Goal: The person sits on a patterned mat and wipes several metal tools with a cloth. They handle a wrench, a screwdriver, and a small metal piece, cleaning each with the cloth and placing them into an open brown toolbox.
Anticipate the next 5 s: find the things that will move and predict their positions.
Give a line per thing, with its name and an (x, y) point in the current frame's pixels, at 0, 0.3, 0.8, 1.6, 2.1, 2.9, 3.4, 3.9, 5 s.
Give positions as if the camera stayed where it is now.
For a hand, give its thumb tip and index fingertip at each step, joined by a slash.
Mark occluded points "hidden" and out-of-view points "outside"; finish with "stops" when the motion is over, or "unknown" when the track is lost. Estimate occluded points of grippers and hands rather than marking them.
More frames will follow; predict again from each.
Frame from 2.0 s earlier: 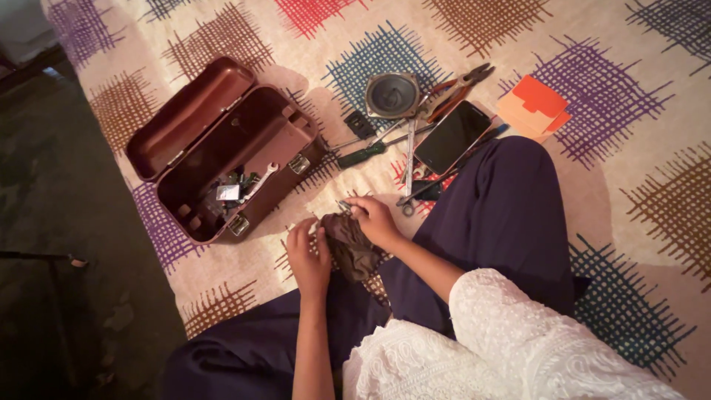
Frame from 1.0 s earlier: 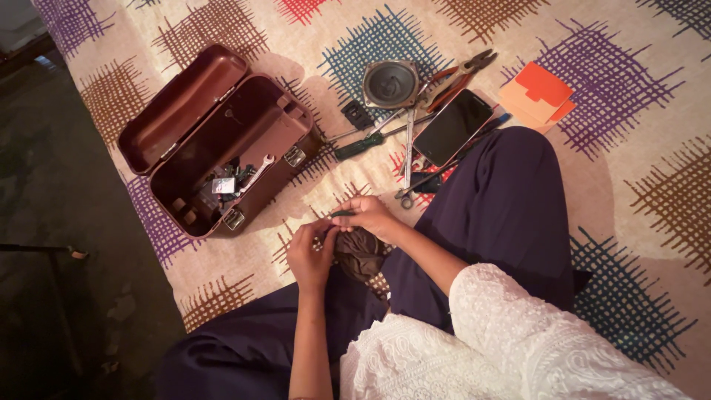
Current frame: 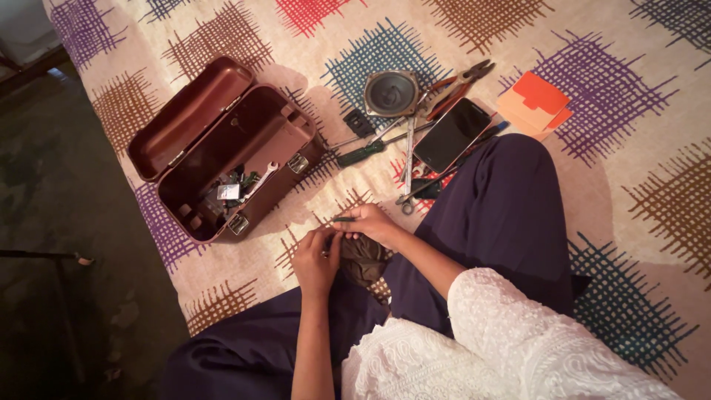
brown cloth: (362, 259) (362, 259) (362, 259) (341, 258) (340, 261) (338, 262) (331, 260) (328, 253) (328, 252)
small dark metal piece: (343, 219) (343, 212) (341, 206) (330, 230) (329, 228) (338, 222) (331, 224) (345, 214) (340, 215)
left hand: (337, 233)/(331, 230) (317, 224)/(314, 224) (279, 221)/(286, 230) (333, 236)/(329, 239) (353, 248)/(329, 235) (345, 246)/(336, 229) (330, 237)/(324, 217) (328, 235)/(310, 220) (332, 235)/(320, 219)
right hand: (338, 225)/(335, 226) (345, 206)/(340, 217) (349, 205)/(339, 213) (343, 232)/(340, 222) (341, 232)/(340, 225) (347, 224)/(342, 217) (339, 230)/(338, 222) (347, 209)/(348, 203) (339, 227)/(337, 209)

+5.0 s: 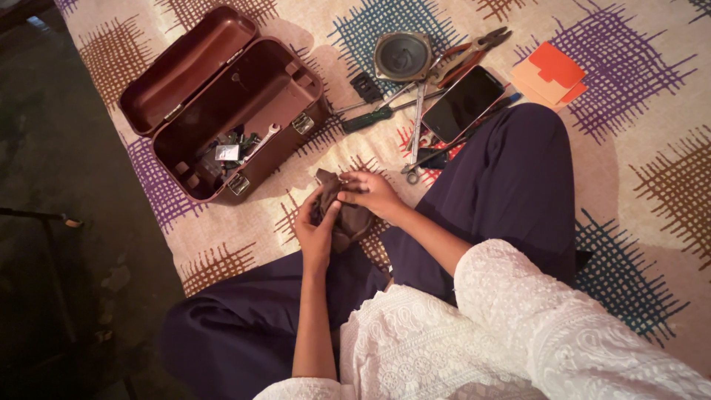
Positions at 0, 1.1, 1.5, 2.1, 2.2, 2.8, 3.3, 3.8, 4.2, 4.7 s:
left hand: (336, 205)/(324, 188) (330, 210)/(319, 189) (337, 215)/(327, 191) (332, 214)/(324, 199) (331, 214)/(322, 198) (337, 216)/(325, 196) (339, 212)/(326, 210) (318, 206)/(310, 194) (335, 212)/(324, 193) (332, 210)/(322, 191)
right hand: (342, 197)/(340, 179) (356, 170)/(349, 172) (343, 195)/(337, 188) (346, 187)/(337, 186) (346, 187)/(336, 185) (340, 196)/(334, 192) (343, 191)/(335, 190) (354, 172)/(343, 172) (340, 193)/(334, 188) (343, 194)/(336, 187)

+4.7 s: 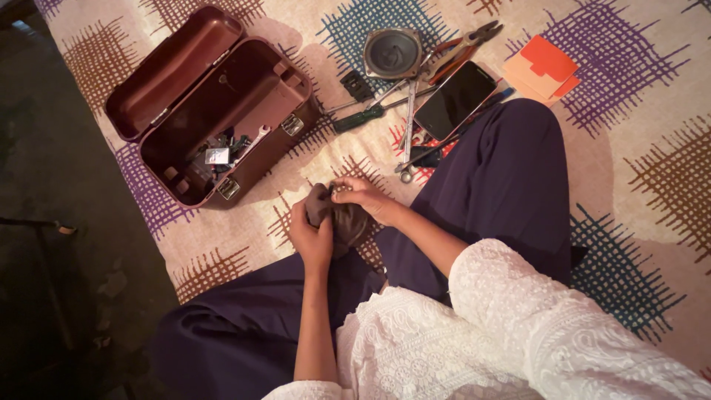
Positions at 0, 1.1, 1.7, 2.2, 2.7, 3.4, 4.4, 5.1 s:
brown cloth: (337, 217) (341, 221) (341, 219) (340, 219) (319, 221) (345, 222) (332, 220) (339, 220)
left hand: (325, 213)/(314, 194) (332, 215)/(321, 197) (330, 214)/(316, 196) (329, 214)/(316, 199) (299, 217)/(284, 199) (338, 213)/(328, 201) (317, 213)/(305, 200) (329, 213)/(318, 200)
right hand: (336, 196)/(329, 189) (345, 199)/(333, 196) (346, 196)/(330, 186) (341, 197)/(335, 194) (336, 195)/(329, 198) (344, 199)/(337, 194) (339, 213)/(330, 201) (339, 199)/(331, 194)

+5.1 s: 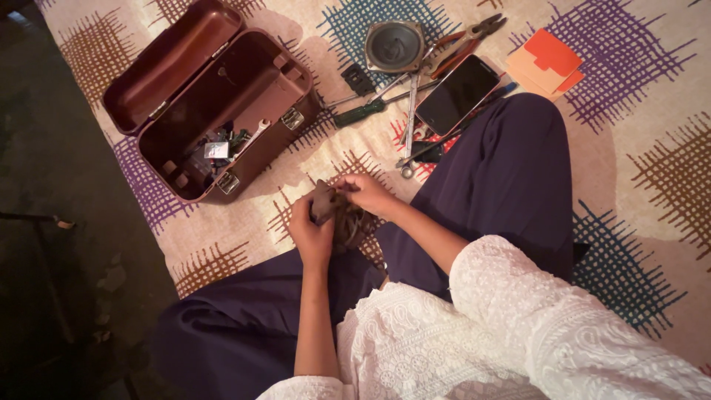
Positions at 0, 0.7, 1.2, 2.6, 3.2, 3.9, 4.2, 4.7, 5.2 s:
brown cloth: (339, 216) (327, 218) (338, 215) (324, 216) (327, 216) (340, 216) stops
small dark metal piece: hidden (339, 186) hidden (325, 190) (327, 193) hidden hidden hidden (329, 186)
left hand: (329, 208)/(318, 195) (308, 206)/(294, 197) (327, 209)/(316, 193) (306, 211)/(287, 197) (314, 204)/(304, 193) (337, 205)/(323, 192) (319, 204)/(308, 195) (322, 204)/(313, 193) (337, 209)/(318, 194)

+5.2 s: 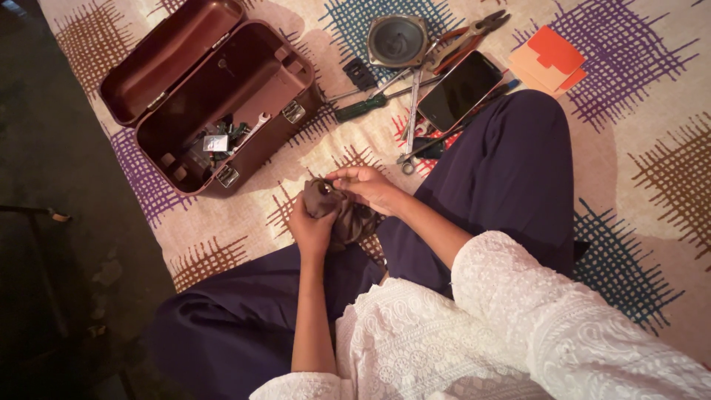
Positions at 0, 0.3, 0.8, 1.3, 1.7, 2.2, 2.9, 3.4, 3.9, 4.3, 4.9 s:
brown cloth: (339, 214) (323, 207) (350, 219) (343, 208) stops
small dark metal piece: (329, 183) (338, 175) (324, 178) (322, 185) (324, 189) (275, 193) (323, 184) (326, 185) (236, 162) (213, 160) hidden
left hand: (337, 206)/(317, 190) (309, 201)/(277, 188) (336, 199)/(333, 196) (328, 195)/(321, 189) (328, 195)/(318, 190) (286, 201)/(275, 195) (322, 198)/(317, 194) (319, 198)/(317, 193) (239, 173)/(231, 170) (211, 162)/(208, 165) (235, 167)/(227, 162)
right hand: (339, 183)/(329, 179) (345, 174)/(337, 170) (339, 186)/(330, 177) (337, 191)/(331, 183) (336, 189)/(332, 187) (340, 176)/(336, 176) (321, 219)/(325, 154) (324, 209)/(336, 149) (322, 209)/(334, 152) (323, 209)/(333, 155) (377, 155)/(393, 127)

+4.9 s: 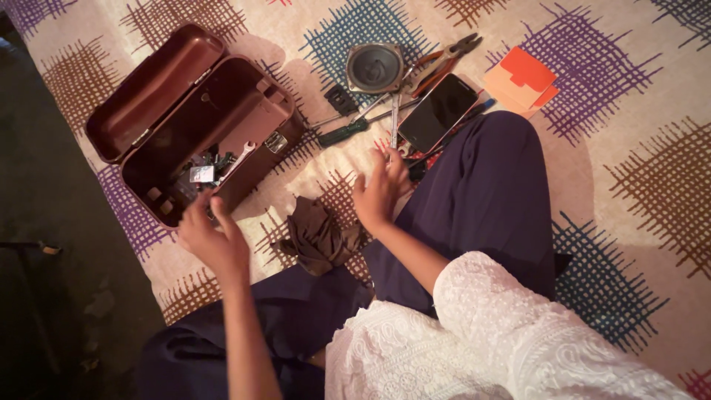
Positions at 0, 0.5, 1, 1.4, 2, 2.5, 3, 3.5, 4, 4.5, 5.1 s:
brown cloth: (320, 236) (329, 231) (329, 231) (325, 235) (322, 238) (324, 236) (325, 237) (326, 236) (325, 236) (320, 237) (304, 235)
long silver ring wrench: (396, 129) (396, 129) (396, 131) (395, 132) (388, 136) (384, 137) (385, 141) (385, 143) (360, 157) (283, 221) (267, 221)
left hand: (218, 199)/(211, 193) (301, 215)/(298, 209) (303, 216)/(300, 212) (303, 217)/(300, 214) (303, 219)/(300, 216) (304, 220)/(301, 216) (304, 220)/(300, 217) (304, 220)/(299, 217) (302, 221)/(298, 217) (250, 228)/(276, 216) (245, 248)/(257, 224)
right hand: (361, 178)/(374, 151) (384, 166)/(400, 150) (382, 169)/(401, 151) (386, 168)/(399, 155) (377, 164)/(386, 165) (373, 162)/(384, 166) (376, 169)/(384, 172) (375, 169)/(382, 168) (351, 180)/(356, 187) (324, 206)/(317, 197) (319, 263)/(301, 238)

